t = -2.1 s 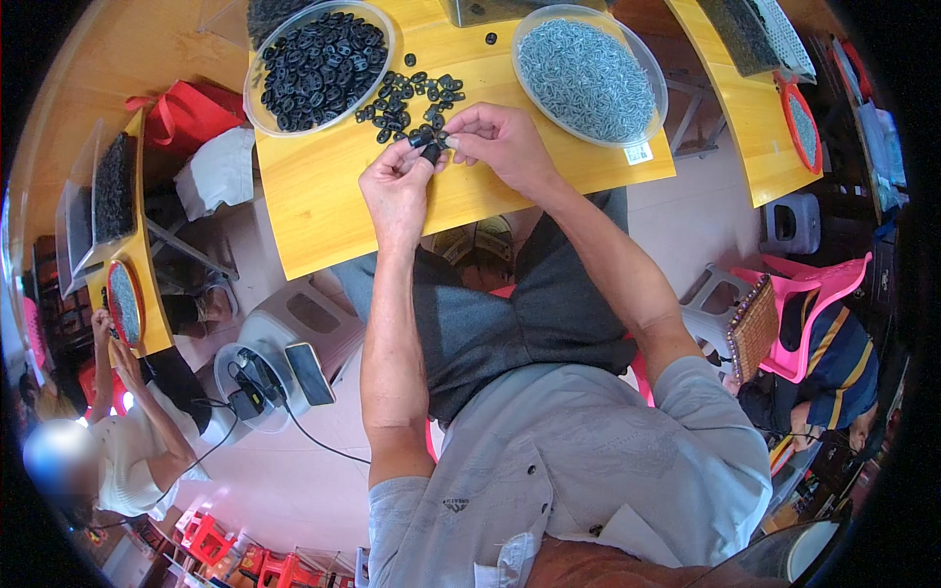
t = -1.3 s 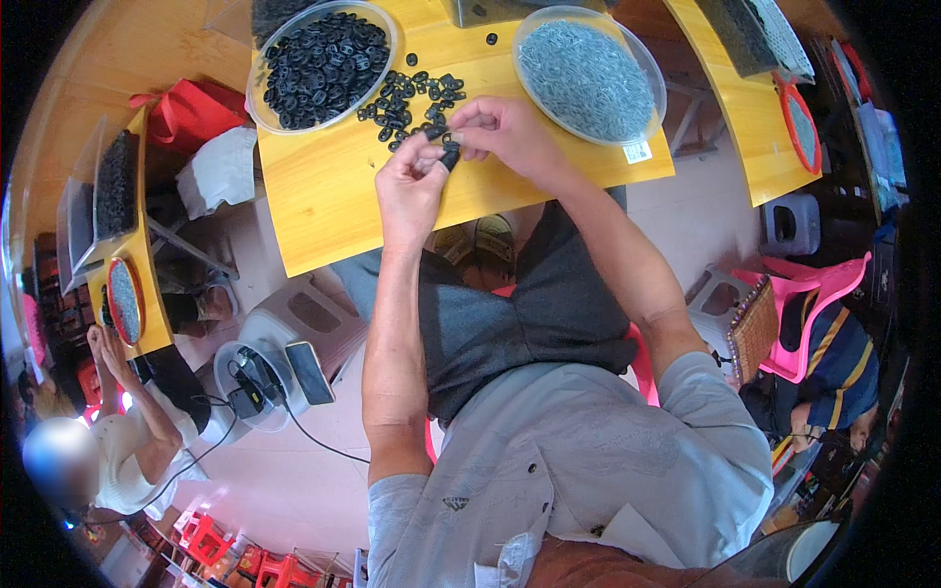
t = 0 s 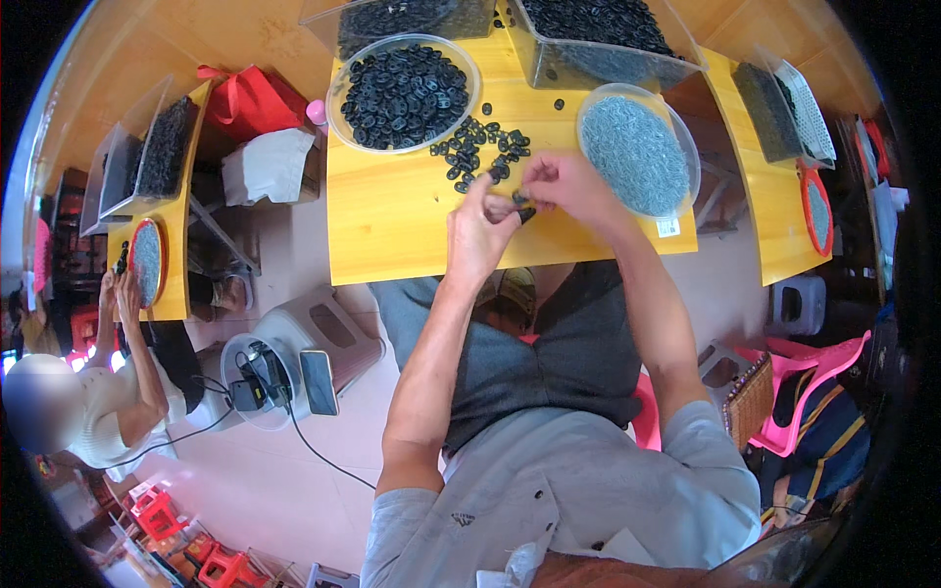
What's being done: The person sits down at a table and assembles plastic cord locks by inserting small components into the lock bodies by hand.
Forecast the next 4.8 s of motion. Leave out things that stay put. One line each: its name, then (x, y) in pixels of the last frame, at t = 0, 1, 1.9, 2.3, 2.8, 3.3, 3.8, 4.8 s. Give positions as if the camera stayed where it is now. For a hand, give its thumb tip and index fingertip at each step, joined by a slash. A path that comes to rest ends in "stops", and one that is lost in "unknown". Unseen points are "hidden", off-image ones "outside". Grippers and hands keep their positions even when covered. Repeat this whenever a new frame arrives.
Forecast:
black plastic cord lock body: (519, 198) (497, 183) (508, 196) (506, 191) (507, 190) (489, 197) stops
left hand: (514, 209)/(499, 185) (491, 197)/(492, 186) (497, 206)/(501, 193) (501, 204)/(504, 191) (499, 205)/(502, 188) (486, 210)/(487, 192) stops
right hand: (524, 184)/(528, 182) (520, 185)/(515, 179) (522, 194)/(516, 187) (522, 198)/(521, 188) (522, 195)/(519, 187) (615, 162)/(612, 157) (636, 168)/(637, 164) (644, 161)/(642, 154)

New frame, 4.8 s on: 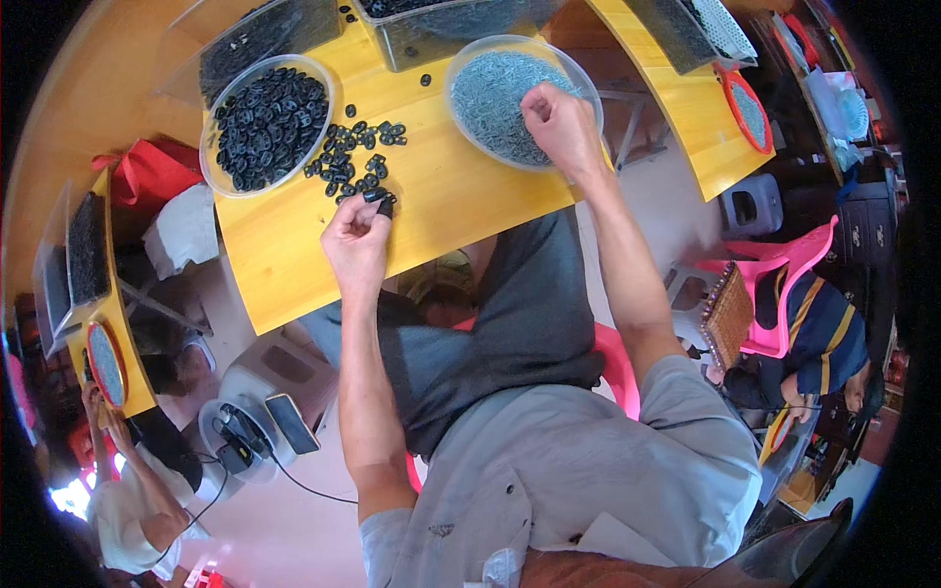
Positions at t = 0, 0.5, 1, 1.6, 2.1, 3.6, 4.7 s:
black plastic cord lock body: (379, 198) (378, 197) (385, 196) (385, 197) (386, 196) (358, 191) (352, 192)
small metal springs: (528, 106) (471, 126) (398, 187) (396, 189) (401, 193) hidden hidden
left hand: (381, 213)/(377, 194) (379, 215)/(376, 197) (385, 213)/(383, 196) (387, 212)/(385, 196) (389, 211)/(387, 195) (362, 206)/(359, 192) (357, 205)/(353, 190)
right hand: (533, 111)/(529, 105) (478, 137)/(476, 123) (409, 189)/(405, 176) (408, 190)/(403, 180) (411, 193)/(404, 183) (405, 148)/(407, 141) (403, 173)/(403, 163)

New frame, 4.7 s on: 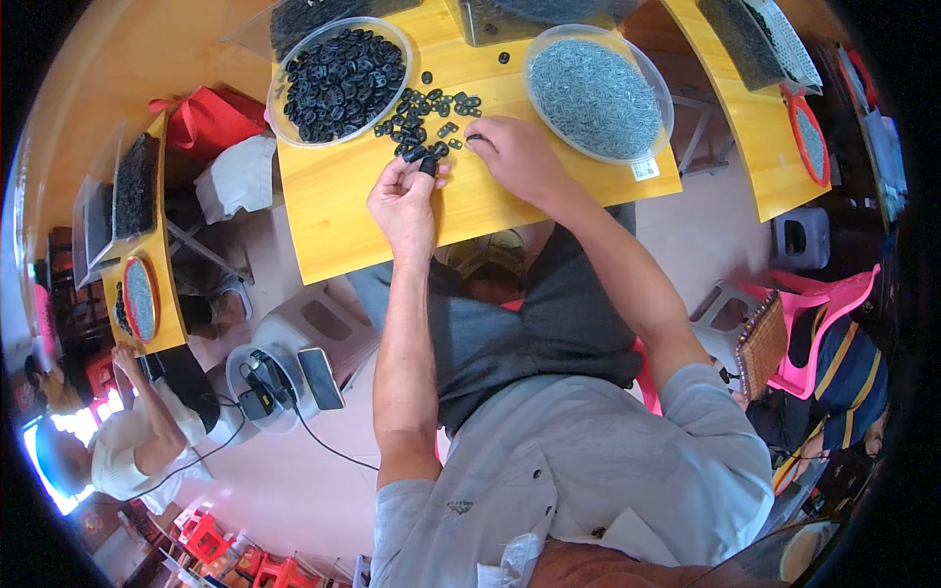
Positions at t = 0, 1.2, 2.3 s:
black oval cord lock piece: (475, 138) (459, 155) (463, 148)
left hand: (424, 169)/(422, 154) (435, 168)/(431, 153) (440, 170)/(443, 160)
right hand: (474, 144)/(475, 135) (471, 157)/(455, 146) (475, 150)/(464, 142)

